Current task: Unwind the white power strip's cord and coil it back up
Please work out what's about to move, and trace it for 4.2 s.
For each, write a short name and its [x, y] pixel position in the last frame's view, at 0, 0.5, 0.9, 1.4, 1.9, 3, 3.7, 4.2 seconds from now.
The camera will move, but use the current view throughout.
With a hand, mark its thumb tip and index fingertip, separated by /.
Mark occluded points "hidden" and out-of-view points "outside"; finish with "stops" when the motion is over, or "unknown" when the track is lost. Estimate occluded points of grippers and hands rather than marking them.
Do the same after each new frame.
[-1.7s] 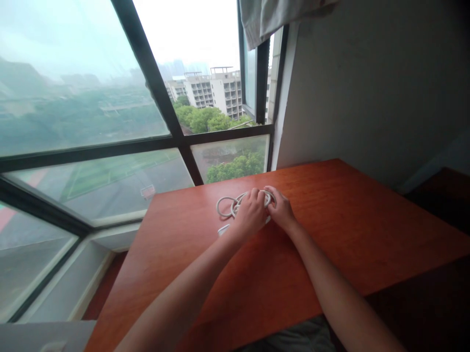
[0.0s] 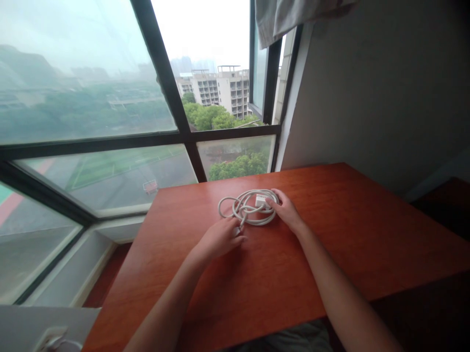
left hand: [244, 236]/[241, 232] [223, 225]/[224, 228] [238, 225]/[233, 227] [239, 224]/[240, 223] [230, 220]/[229, 225] [227, 213]/[225, 211] [232, 208]/[227, 202] [233, 211]/[230, 197]
right hand: [267, 199]/[269, 190] [267, 203]/[269, 192] [265, 203]/[267, 191] [261, 204]/[267, 192] [264, 206]/[268, 190] [267, 210]/[267, 187] [264, 209]/[265, 187] [263, 210]/[262, 188]

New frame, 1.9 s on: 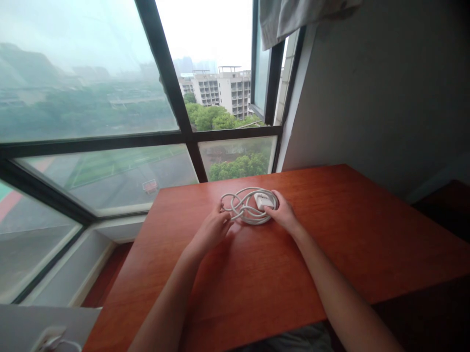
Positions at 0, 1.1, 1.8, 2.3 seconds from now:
left hand: [232, 221]/[231, 225] [229, 213]/[227, 212] [234, 209]/[229, 202] [235, 211]/[232, 197]

